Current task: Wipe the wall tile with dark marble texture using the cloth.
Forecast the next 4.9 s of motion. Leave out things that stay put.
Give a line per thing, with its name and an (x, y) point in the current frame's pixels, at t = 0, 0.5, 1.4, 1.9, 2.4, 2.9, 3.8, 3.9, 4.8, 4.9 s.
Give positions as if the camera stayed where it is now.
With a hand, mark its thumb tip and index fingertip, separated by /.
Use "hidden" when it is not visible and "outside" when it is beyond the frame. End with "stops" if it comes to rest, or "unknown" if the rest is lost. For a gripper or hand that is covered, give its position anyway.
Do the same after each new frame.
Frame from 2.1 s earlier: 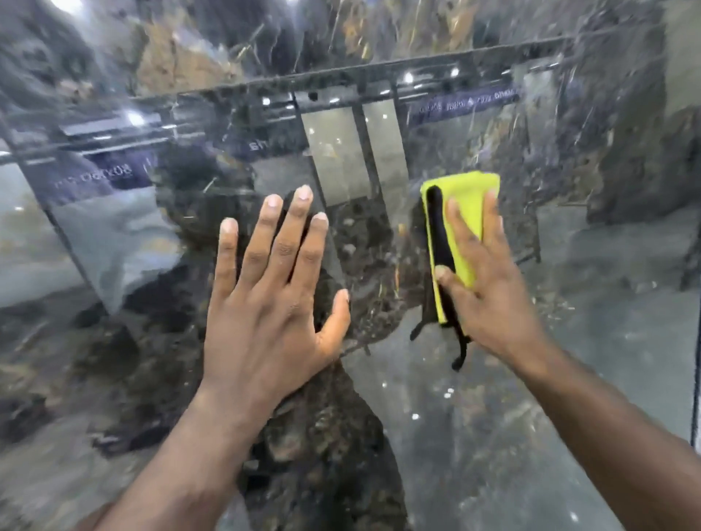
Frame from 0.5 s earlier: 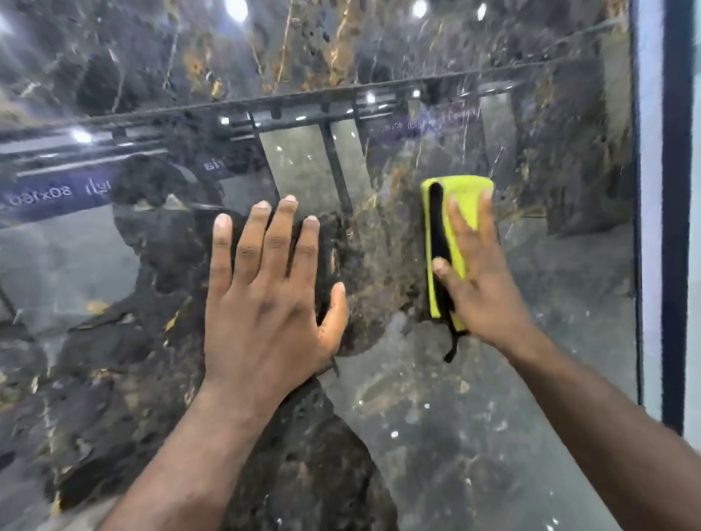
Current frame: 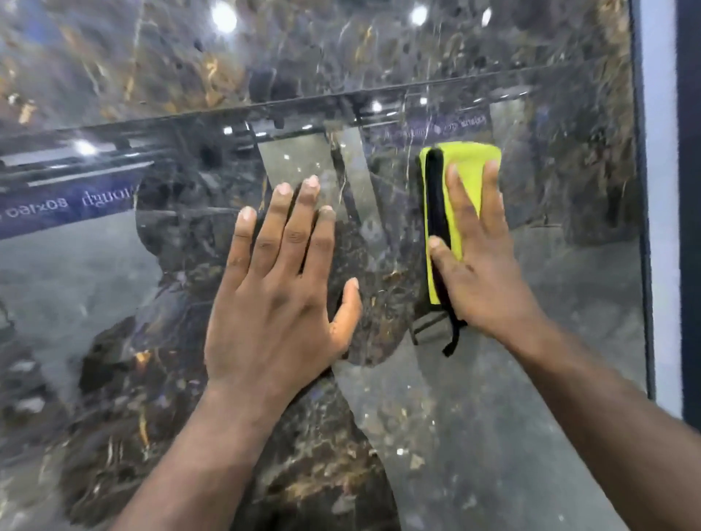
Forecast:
yellow-green cloth with black trim: (458, 210) (454, 224) (508, 244) (572, 229) (588, 227) (601, 187) (626, 163) (650, 202) (643, 239) (631, 237)
left hand: (342, 278)/(307, 205) (349, 289)/(315, 205) (456, 243)/(433, 186) (489, 247)/(484, 183) (491, 249)/(485, 185) (521, 225)/(503, 171) (586, 221)/(585, 171) (586, 222)/(584, 172) (582, 224)/(577, 185) (582, 224)/(577, 187)
right hand: (428, 241)/(446, 172) (428, 242)/(451, 181) (511, 280)/(518, 226) (557, 258)/(573, 205) (564, 242)/(587, 186) (578, 212)/(597, 159) (623, 197)/(640, 155) (627, 224)/(646, 189) (622, 276)/(639, 225) (622, 278)/(637, 224)

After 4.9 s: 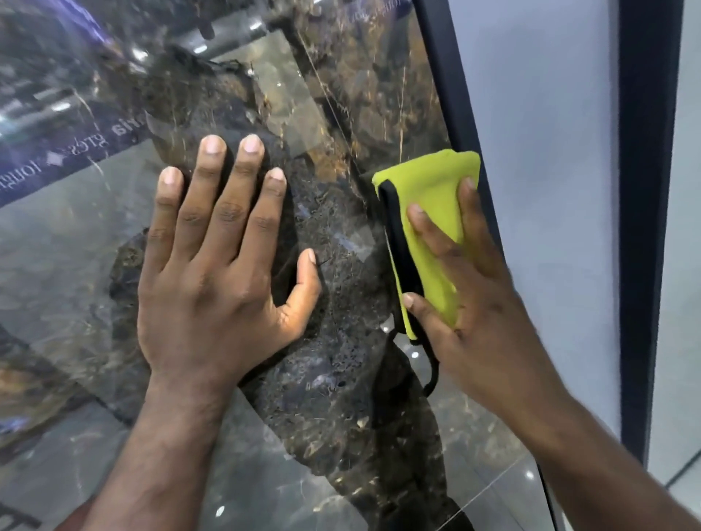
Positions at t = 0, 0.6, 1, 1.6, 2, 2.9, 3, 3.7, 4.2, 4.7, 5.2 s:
yellow-green cloth with black trim: (425, 232) (460, 244) (452, 242) (181, 304) (196, 336) (144, 405) (114, 327) outside outside outside outside
left hand: (288, 240)/(252, 171) (280, 239)/(249, 175) (237, 285)/(199, 200) (72, 387)/outside (58, 393)/outside (10, 413)/outside outside outside outside outside outside
right hand: (416, 302)/(422, 213) (424, 291)/(455, 212) (414, 273)/(461, 202) (168, 331)/(165, 257) (172, 351)/(193, 291) (119, 417)/(119, 348) (113, 366)/(92, 286) outside outside outside outside

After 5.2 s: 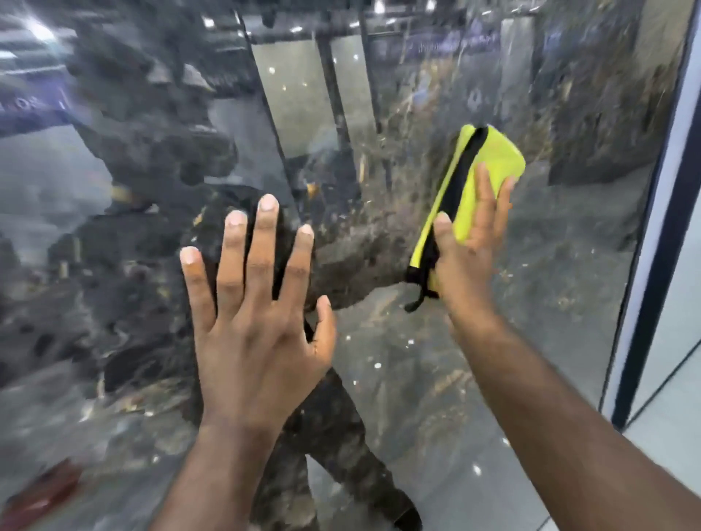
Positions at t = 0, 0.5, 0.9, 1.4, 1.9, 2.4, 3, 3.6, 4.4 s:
yellow-green cloth with black trim: (469, 199) (418, 288) (414, 277) (358, 309) (158, 364) (131, 335) (200, 379) outside outside
left hand: (311, 297)/(293, 230) (258, 345)/(240, 279) (259, 348)/(241, 287) (213, 371)/(209, 305) outside outside outside outside outside
right hand: (444, 219)/(484, 170) (370, 305)/(415, 255) (371, 305)/(411, 250) (314, 340)/(348, 272) (147, 402)/(138, 333) (125, 383)/(112, 306) (166, 414)/(200, 343) outside outside

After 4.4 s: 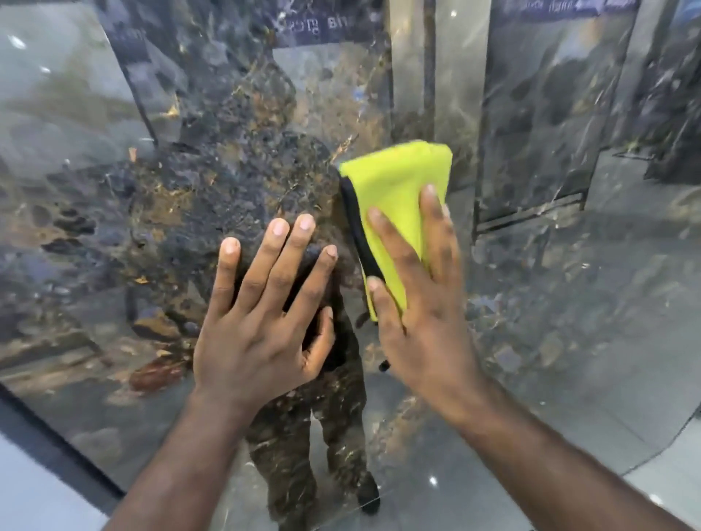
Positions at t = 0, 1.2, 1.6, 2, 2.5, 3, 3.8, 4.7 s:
yellow-green cloth with black trim: (396, 217) (137, 345) (93, 373) (104, 413) (83, 391) (187, 390) (259, 385) (391, 311)
left hand: (317, 301)/(312, 240) (44, 447)/outside (49, 467)/outside (45, 467)/outside outside/(0, 413) (9, 443)/(13, 401) (77, 423)/(77, 359) (218, 345)/(199, 281)
right hand: (376, 275)/(383, 212) (105, 400)/(121, 332) (45, 420)/(91, 356) (43, 455)/(133, 392) (78, 431)/(103, 386) (159, 410)/(210, 375) (239, 398)/(283, 359) (355, 342)/(403, 307)

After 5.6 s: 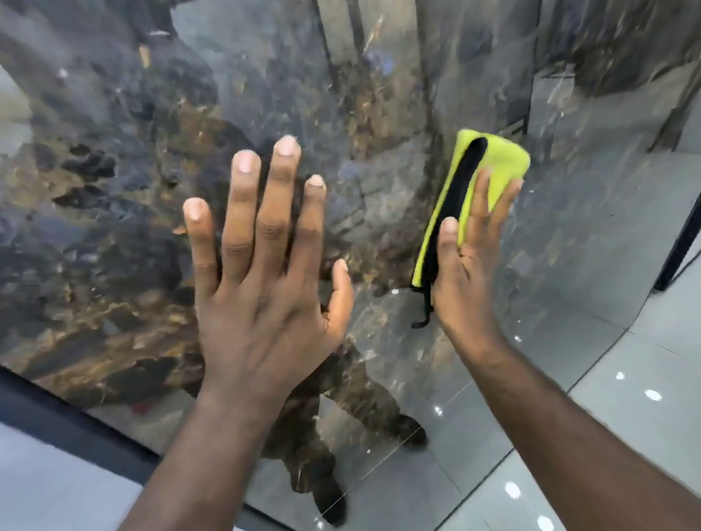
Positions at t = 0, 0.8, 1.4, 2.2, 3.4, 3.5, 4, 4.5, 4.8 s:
yellow-green cloth with black trim: (469, 201) (551, 125) (553, 181) (636, 85) (664, 62) (672, 50) outside outside outside
left hand: (322, 253)/(294, 177) (443, 193)/(451, 118) (439, 195)/(448, 123) (562, 112)/(573, 47) (581, 118)/(572, 75) (589, 108)/(581, 63) (646, 60)/outside (642, 66)/(668, 0) (641, 69)/(663, 6)
right hand: (449, 219)/(486, 176) (528, 153)/(560, 101) (529, 190)/(570, 147) (611, 109)/(657, 54) (631, 83)/(677, 25) (653, 72)/outside outside (695, 66)/outside (690, 50)/outside

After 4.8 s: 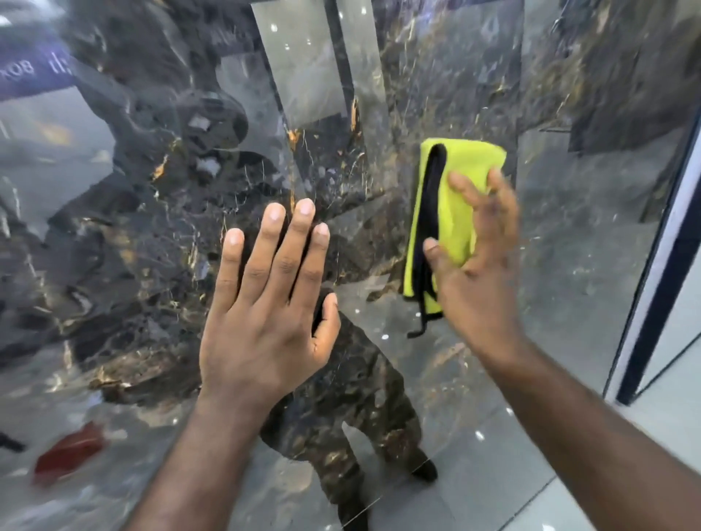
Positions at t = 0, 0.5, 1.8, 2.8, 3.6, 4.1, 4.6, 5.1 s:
yellow-green cloth with black trim: (453, 219) (512, 188) (583, 155) (677, 141) outside (691, 159) (681, 147) (672, 166)
left hand: (321, 285)/(305, 220) (395, 238)/(381, 173) (476, 206)/(479, 145) (599, 130)/(613, 73) (619, 138)/(642, 79) (616, 162)/(647, 110) (613, 175)/(641, 129) (613, 176)/(642, 128)
right hand: (428, 245)/(450, 179) (498, 210)/(539, 158) (560, 170)/(599, 121) (652, 149)/(690, 111) (697, 116)/outside (669, 159)/(696, 141) (655, 160)/(683, 137) (661, 180)/(692, 156)

